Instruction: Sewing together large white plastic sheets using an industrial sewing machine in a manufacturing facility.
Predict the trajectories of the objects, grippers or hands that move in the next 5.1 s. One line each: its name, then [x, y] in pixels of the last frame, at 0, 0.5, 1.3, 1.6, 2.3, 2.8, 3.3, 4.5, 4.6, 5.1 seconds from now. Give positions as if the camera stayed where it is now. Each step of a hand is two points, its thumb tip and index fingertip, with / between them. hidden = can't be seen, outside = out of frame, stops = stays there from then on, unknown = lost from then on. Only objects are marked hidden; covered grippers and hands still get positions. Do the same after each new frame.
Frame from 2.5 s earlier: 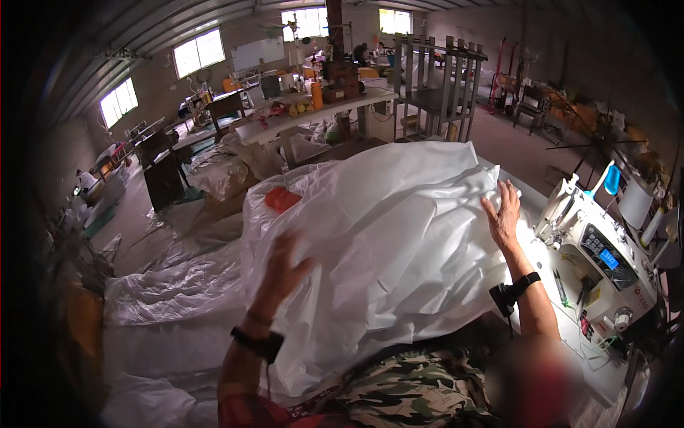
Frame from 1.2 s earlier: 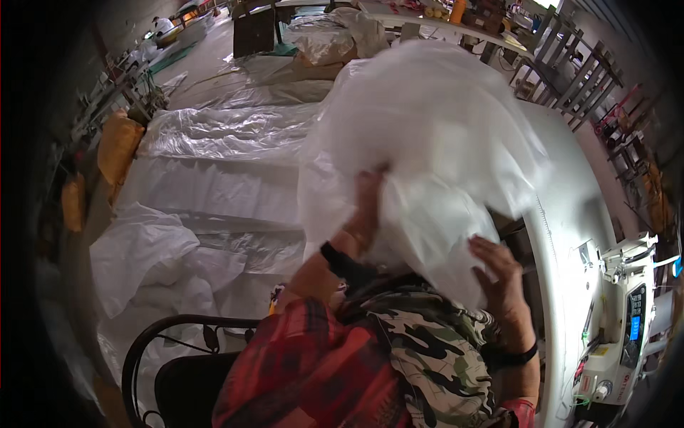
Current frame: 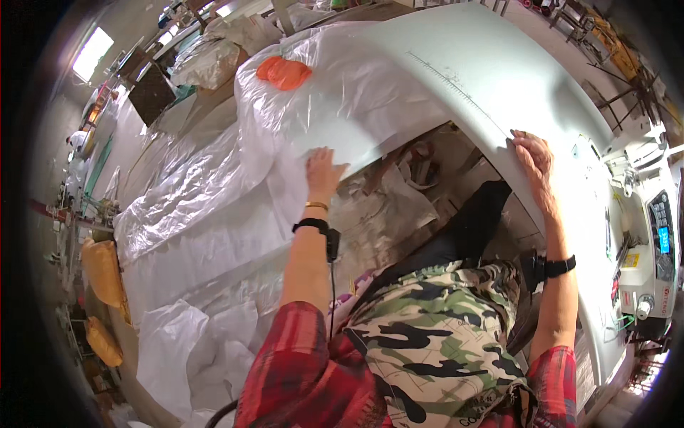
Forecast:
white woven plastic sheet: [256, 230] [256, 230] [256, 230] [256, 230] [256, 230] [268, 203] [276, 195] [316, 181] [322, 178] [390, 231]
left hand: [336, 167]/[324, 154] [361, 160]/[352, 147] [353, 150]/[348, 151] [355, 159]/[348, 151] [353, 160]/[348, 158] [353, 158]/[349, 156] [330, 138]/[328, 139] [362, 176]/[355, 181] [362, 190]/[356, 191] [477, 158]/[464, 156]
right hand: [515, 145]/[512, 138] [517, 155]/[515, 148] [512, 155]/[512, 144] [514, 154]/[513, 145] [514, 155]/[513, 143] [513, 155]/[512, 142] [513, 155]/[512, 143] [412, 198]/[416, 156] [400, 191]/[411, 147] [407, 192]/[495, 132]

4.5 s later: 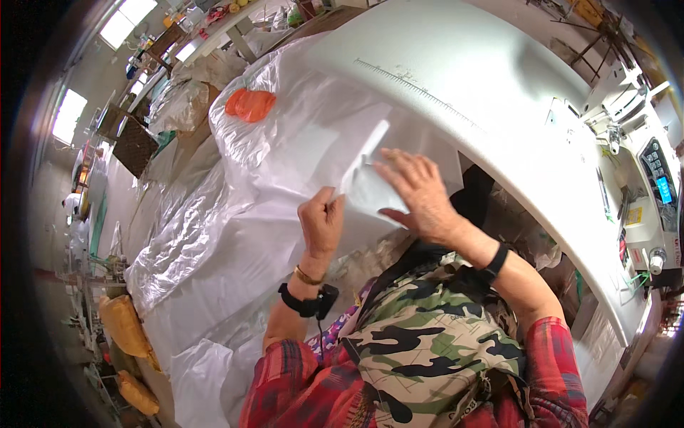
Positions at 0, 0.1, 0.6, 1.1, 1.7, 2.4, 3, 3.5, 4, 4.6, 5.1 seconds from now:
white woven plastic sheet: [294, 209] [295, 207] [373, 264] [402, 248] [622, 374] hidden [616, 305] [616, 283] [615, 266] [492, 225] [281, 234]
left hand: [336, 195]/[330, 200] [333, 211]/[329, 213] [408, 170]/[388, 175] unknown
right hand: [388, 205]/[381, 164] [376, 201]/[374, 157] [370, 207]/[437, 129] [442, 186]/[451, 172] [590, 147]/[596, 139] [560, 188]/[538, 195] [578, 293]/[575, 289] [594, 310]/[614, 277] [589, 332]/[580, 340] [552, 320]/[556, 327] [464, 100]/[459, 84]

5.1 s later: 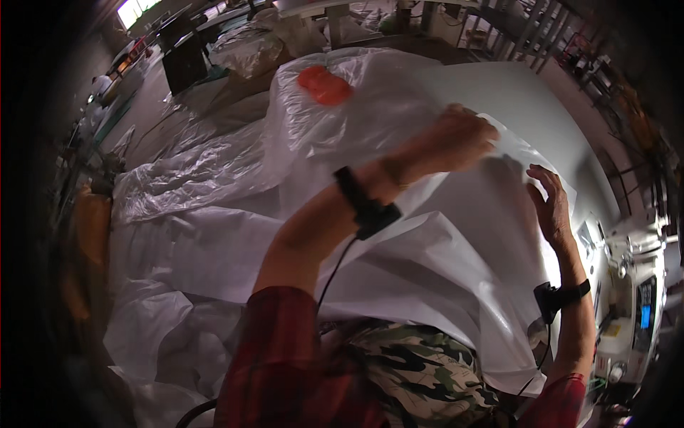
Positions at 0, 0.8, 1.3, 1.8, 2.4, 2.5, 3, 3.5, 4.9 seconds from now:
white woven plastic sheet: [438, 257] [437, 224] [443, 224] [445, 217] [455, 213] [455, 214] [454, 208] [452, 218] [452, 219]
clear plastic liner sheet: [262, 155] [262, 155] [262, 155] [262, 155] [296, 137] [297, 136] [300, 131] [301, 146] [303, 139]
left hand: [483, 150]/[484, 139] [367, 134]/[361, 133] [374, 134]/[370, 129] [397, 148]/[395, 140] [399, 144]/[398, 141] [399, 142]/[398, 139] [400, 136]/[397, 131] [397, 142]/[395, 141] [385, 134]/[381, 134]
right hand: [529, 186]/[531, 171] [528, 196]/[526, 176] [528, 194]/[527, 178] [526, 198]/[527, 179] [521, 197]/[523, 180] [521, 197]/[523, 181] [522, 196]/[524, 178] stops

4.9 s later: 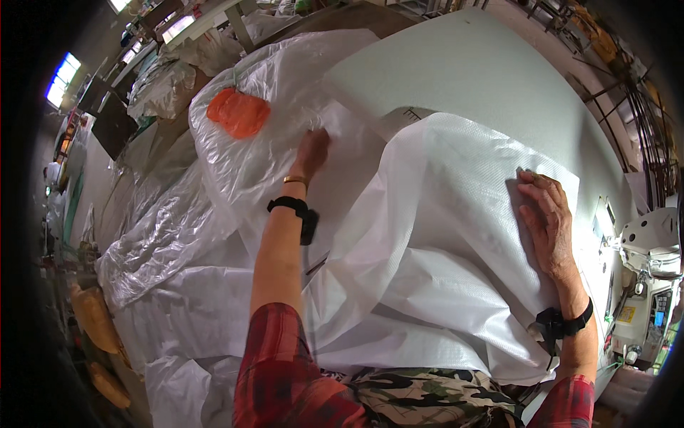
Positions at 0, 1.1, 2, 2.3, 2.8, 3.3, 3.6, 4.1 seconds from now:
white woven plastic sheet: [433, 251] [433, 252] [494, 337] [494, 337] [494, 337] [494, 337] [494, 337] [477, 321]
clear plastic liner sheet: [240, 177] [224, 181] [206, 269] outside [480, 336] [435, 266] [428, 268] [429, 287]
left hand: [326, 143]/[322, 144] [251, 101]/[258, 105] [438, 263]/[435, 250] unknown
right hand: [521, 209]/[520, 187] [521, 208]/[520, 186] [484, 238]/[503, 178] [423, 330]/[418, 292] [587, 338]/[582, 336] [559, 275]/[577, 257] [586, 268]/[596, 261] [524, 281]/[531, 264]

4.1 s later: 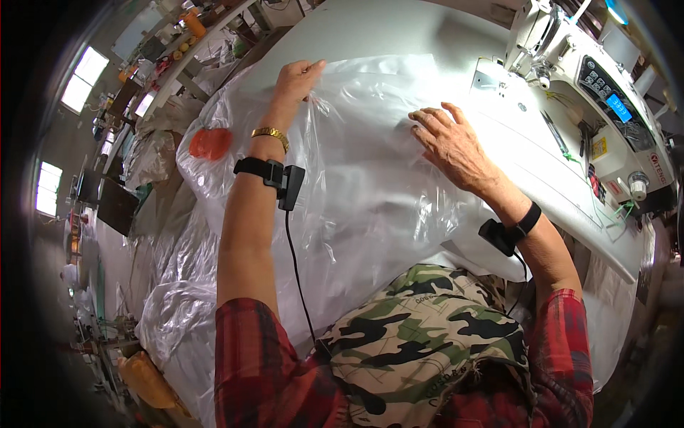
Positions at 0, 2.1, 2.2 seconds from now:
clear plastic liner sheet: [358, 193] [388, 174] [391, 174]
left hand: [325, 63]/[316, 80] [414, 66]/[405, 63] [416, 66]/[409, 64]
right hand: [421, 147]/[416, 129] [446, 177]/[437, 165] [449, 182]/[440, 170]

